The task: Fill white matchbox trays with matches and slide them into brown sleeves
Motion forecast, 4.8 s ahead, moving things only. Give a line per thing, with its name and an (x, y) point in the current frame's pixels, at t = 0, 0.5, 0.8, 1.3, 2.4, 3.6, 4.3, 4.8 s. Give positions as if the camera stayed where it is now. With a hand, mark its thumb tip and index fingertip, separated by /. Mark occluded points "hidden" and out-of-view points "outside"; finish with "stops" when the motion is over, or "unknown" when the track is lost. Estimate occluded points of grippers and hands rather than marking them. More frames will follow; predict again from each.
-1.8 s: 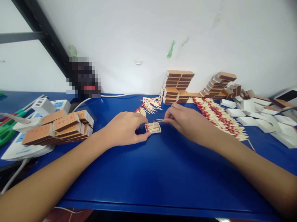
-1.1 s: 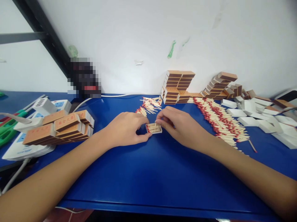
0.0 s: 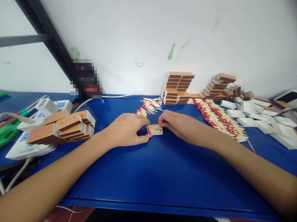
red-tipped match: (157, 126) (161, 122) (164, 121) (169, 119) (159, 121) hidden hidden hidden
right hand: (163, 124)/(163, 128) (166, 122)/(161, 125) (160, 116)/(160, 119) (165, 109)/(165, 112) (164, 118)/(168, 122) (160, 116)/(160, 119) (162, 117)/(163, 120) (161, 114)/(164, 116)

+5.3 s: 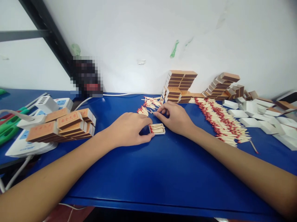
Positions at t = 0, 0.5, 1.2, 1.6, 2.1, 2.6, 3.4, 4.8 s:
red-tipped match: (154, 112) (158, 114) (158, 125) hidden hidden hidden hidden hidden
left hand: (152, 134)/(147, 131) (152, 134)/(149, 130) (153, 134)/(149, 129) (148, 126)/(146, 127) (149, 125)/(146, 128) (152, 126)/(150, 128) (156, 129)/(152, 130) (157, 133)/(153, 127)
right hand: (155, 113)/(159, 115) (164, 113)/(166, 117) (164, 124)/(165, 123) (165, 125)/(167, 128) (166, 123)/(166, 125) (166, 124)/(166, 126) (164, 125)/(165, 129) (168, 131)/(160, 133)

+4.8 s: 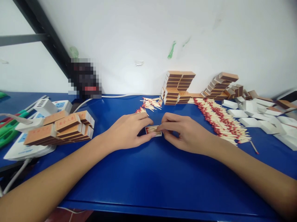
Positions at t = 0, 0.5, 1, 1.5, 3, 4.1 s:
white matchbox tray with matches: (154, 131) (154, 131) (153, 131) (152, 130) (153, 116) (152, 124)
brown matchbox sleeve: (230, 76) (230, 76) (230, 76) (232, 74) (176, 113) (172, 121)
left hand: (155, 134)/(151, 128) (152, 136)/(149, 129) (152, 135)/(150, 129) (151, 136)/(149, 129) (154, 122)/(151, 114) (159, 120)/(155, 124)
right hand: (166, 132)/(158, 135) (204, 92)/(199, 90) (210, 89)/(208, 91) (216, 77)/(222, 75) (161, 124)/(162, 111) (158, 131)/(155, 117)

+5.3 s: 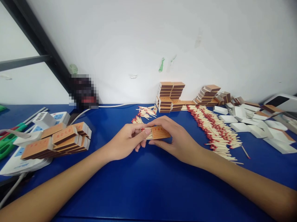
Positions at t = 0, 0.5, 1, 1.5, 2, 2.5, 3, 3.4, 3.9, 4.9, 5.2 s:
brown matchbox sleeve: (161, 133) (162, 129) (158, 135) (169, 112) (179, 101) stops
brown matchbox sleeve: (213, 88) (213, 88) (213, 88) (213, 88) (213, 88) (213, 88) (213, 88) (213, 88) (213, 88) (221, 82) (194, 104)
left hand: (154, 130)/(151, 140) (152, 124)/(148, 137) (156, 129)/(153, 131) (152, 130)/(148, 126) (151, 136)/(151, 133) (150, 137)/(151, 136) (148, 137)/(149, 138) (139, 126)/(140, 122) (138, 126)/(140, 122) (141, 129)/(142, 130) (142, 130)/(142, 130)
right hand: (151, 141)/(147, 128) (154, 136)/(152, 123) (152, 147)/(146, 121) (165, 119)/(159, 107) (175, 105)/(176, 96) (178, 104)/(176, 99) (177, 106)/(180, 99) (181, 105)/(183, 97) (202, 102)/(205, 104) (213, 84)/(229, 77) (182, 107)/(193, 107)

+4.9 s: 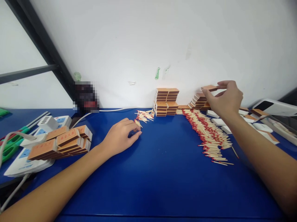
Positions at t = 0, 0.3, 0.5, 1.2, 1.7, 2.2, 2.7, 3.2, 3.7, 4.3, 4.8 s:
brown matchbox sleeve: (209, 89) (185, 109) (170, 122) stops
white matchbox tray: hidden hidden hidden hidden (215, 113) (155, 134) (148, 140) stops
white matchbox tray: hidden hidden hidden hidden (221, 119) (161, 145) (156, 151) stops
red-tipped match: hidden hidden hidden hidden hidden hidden hidden hidden hidden (148, 128) (153, 131)
left hand: (140, 132)/(140, 132) (140, 133)/(140, 132) (140, 134)/(141, 133) (141, 136)/(142, 135) (141, 136)/(142, 136) (146, 144)/(143, 135) (132, 126)/(138, 121) (139, 126)/(141, 125) (146, 124)/(145, 124) (142, 128)/(142, 129) (152, 138)/(143, 137)
right hand: (204, 90)/(218, 84) (177, 111)/(187, 111) (162, 124)/(174, 123) (216, 115)/(215, 116) (219, 116)/(219, 116) (160, 137)/(163, 140) (158, 136)/(156, 136) (159, 136)/(158, 140) (157, 131)/(156, 130) (153, 128)/(153, 129) (157, 130)/(159, 132)

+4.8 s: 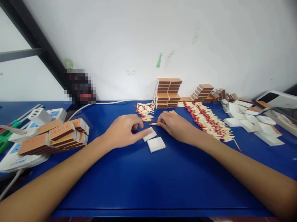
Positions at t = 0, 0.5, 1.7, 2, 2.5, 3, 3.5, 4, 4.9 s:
red-tipped match: hidden hidden hidden hidden hidden hidden hidden (148, 120) (155, 118)
left hand: (152, 131)/(142, 130) (149, 141)/(140, 132) (146, 136)/(142, 132) stops
right hand: (157, 123)/(160, 125) (161, 124)/(164, 126) (157, 123)/(159, 125) (152, 122)/(153, 122) (153, 122)/(152, 124) (150, 121)/(149, 123) (154, 122)/(155, 125) (154, 120)/(151, 122) (160, 117)/(161, 120)

